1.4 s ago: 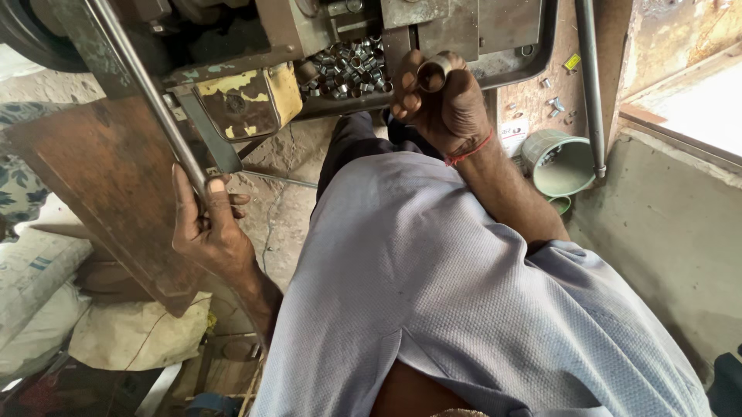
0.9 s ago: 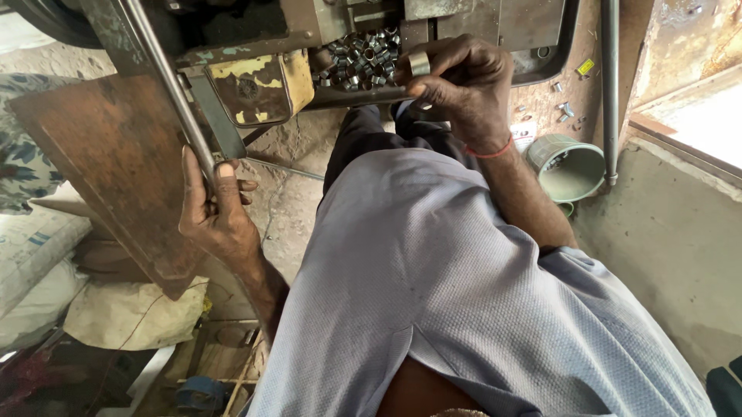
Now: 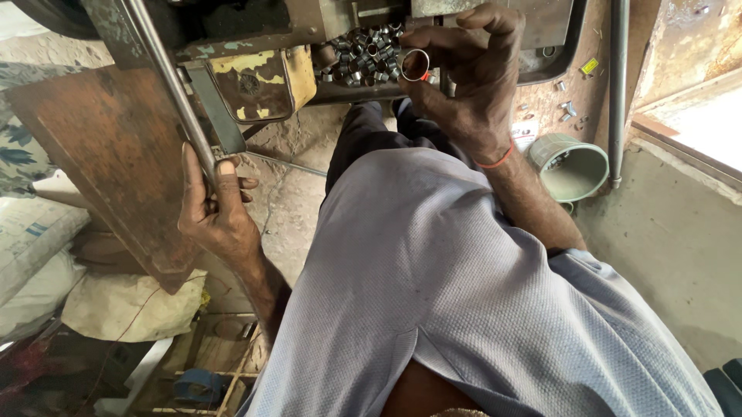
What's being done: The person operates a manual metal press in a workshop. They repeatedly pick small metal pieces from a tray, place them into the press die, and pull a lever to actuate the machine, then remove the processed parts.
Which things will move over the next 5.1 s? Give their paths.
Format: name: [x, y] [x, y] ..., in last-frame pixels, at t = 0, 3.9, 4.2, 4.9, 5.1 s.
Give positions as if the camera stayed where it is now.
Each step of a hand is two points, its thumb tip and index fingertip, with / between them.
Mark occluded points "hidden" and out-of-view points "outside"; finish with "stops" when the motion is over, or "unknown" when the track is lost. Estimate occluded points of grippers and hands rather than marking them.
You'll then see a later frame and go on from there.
long polished steel lever: [160, 60] [125, 29] [123, 35] [96, 162] [129, 242]
slim dark steel lever: [618, 64] [618, 64] [618, 64] [509, 35] [443, 27]
left hand: [226, 165]/[189, 144] [219, 171]/[188, 149] [209, 169]/[180, 145] [199, 223]/[146, 214] [174, 232]/[110, 228]
right hand: [407, 81]/[463, 22] outside outside outside outside

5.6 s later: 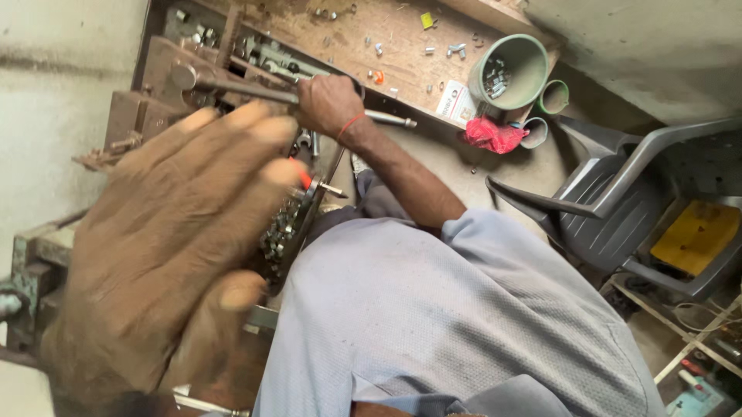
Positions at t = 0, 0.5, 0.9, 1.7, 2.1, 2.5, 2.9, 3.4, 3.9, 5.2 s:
long polished steel lever: hidden hidden hidden [132, 89] [183, 92] [201, 92] [179, 90] [90, 141] [103, 162] hidden
slim dark steel lever: [299, 101] [219, 165] [304, 137] [519, 74] [555, 56] [591, 5] [586, 23] [534, 63] [534, 63] [597, 44]
left hand: [253, 262]/[278, 154] [422, 208]/[445, 131] [227, 242]/[224, 216] [192, 202]/[170, 182] [257, 195]/[223, 170] [299, 197]/[232, 163] [252, 202]/[209, 177] [43, 292]/[51, 249] [85, 257]/[81, 241] [202, 229]/[211, 226]
right hand: [292, 111]/[316, 100] [272, 153]/[287, 144] [306, 144]/[317, 137] [508, 82]/[523, 99] [542, 61]/[559, 79] [574, 3]/[594, 21] [575, 22]/[588, 41] [497, 78]/[515, 61] [455, 163]/[453, 163] [558, 60]/[547, 82]

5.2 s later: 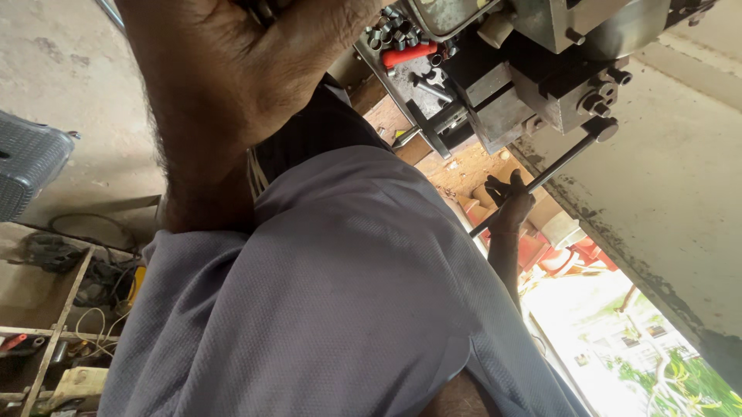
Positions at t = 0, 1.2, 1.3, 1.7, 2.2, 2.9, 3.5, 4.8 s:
long polished steel lever: hidden hidden hidden hidden hidden [221, 49] [143, 58] outside
slim dark steel lever: [539, 182] [604, 157] [604, 157] [605, 160] [596, 161] [578, 149] [571, 205] [571, 205]
dark metal handwheel: [428, 129] [428, 129] [428, 129] [428, 129] [428, 129] [428, 129] [428, 129] [438, 178]
left hand: [326, 22]/[318, 30] [296, 11]/[293, 52] [297, 17]/[295, 54] [309, 16]/[306, 44] [316, 1]/[306, 34] [170, 67]/[197, 55] [61, 191]/[85, 153] outside
right hand: [519, 172]/[500, 180] [573, 152]/[556, 163] [573, 152]/[555, 164] [573, 154]/[554, 169] [568, 156]/[548, 168] [571, 135]/[562, 144] [526, 164]/[525, 160] [394, 162]/[393, 168]

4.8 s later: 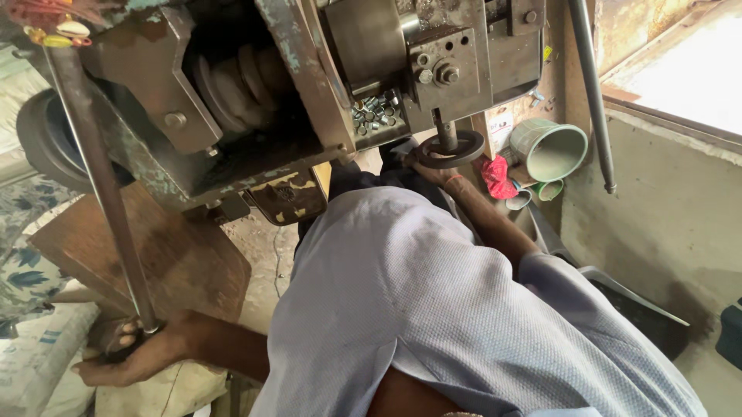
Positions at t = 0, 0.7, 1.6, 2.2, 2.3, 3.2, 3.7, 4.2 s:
long polished steel lever: [104, 185] [45, 114] [26, 78] [13, 65] [9, 69] [31, 58] [40, 57] [18, 63]
dark metal handwheel: [450, 148] [435, 159] [430, 165] [432, 165] [432, 166] [429, 165] [423, 160] [429, 162]
left hand: [78, 370]/[113, 352] outside/[13, 313] outside outside outside outside outside outside
right hand: [398, 157]/[405, 159] [433, 163]/[429, 159] [415, 184]/[411, 194] [482, 173]/[448, 181] [482, 172]/[449, 187] [431, 164]/[427, 168] [428, 169]/[426, 160] [439, 177]/[434, 163]

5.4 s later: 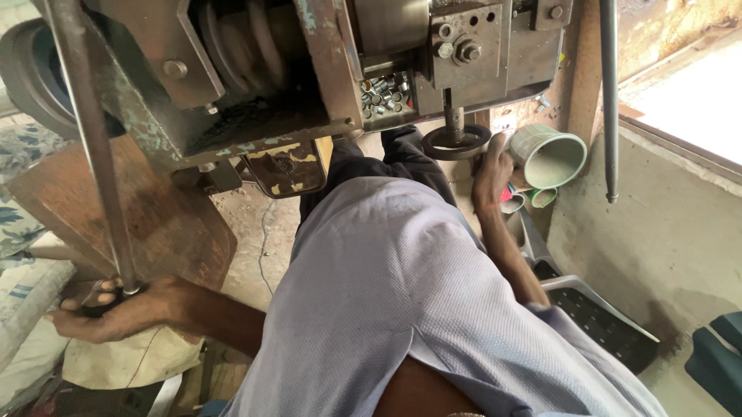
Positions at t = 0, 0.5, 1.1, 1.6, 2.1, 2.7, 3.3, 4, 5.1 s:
right hand: [495, 137]/[473, 165] [464, 163]/[456, 167] [436, 165]/[432, 160] [471, 145]/[457, 156] [512, 127]/[475, 145] [471, 161]/[460, 160] [429, 161]/[427, 158] [507, 130]/[472, 135] [432, 157]/[431, 156]

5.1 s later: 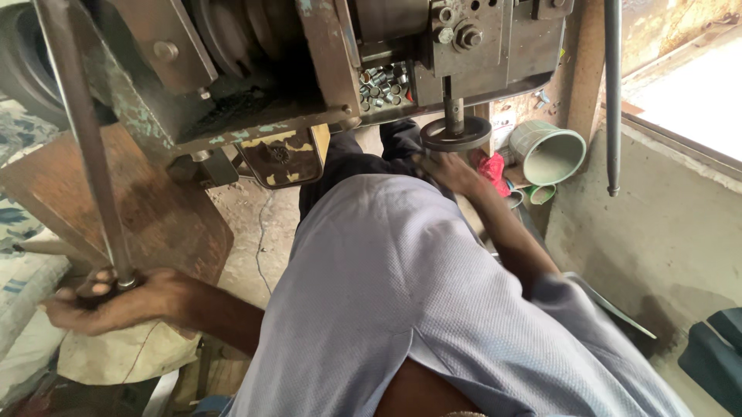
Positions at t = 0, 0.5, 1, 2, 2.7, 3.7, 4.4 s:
right hand: [433, 151]/[431, 150] [455, 156]/[450, 155] [492, 129]/[467, 136] [454, 136]/[453, 140] [425, 152]/[426, 146] [517, 120]/[478, 126] [472, 148]/[466, 156]

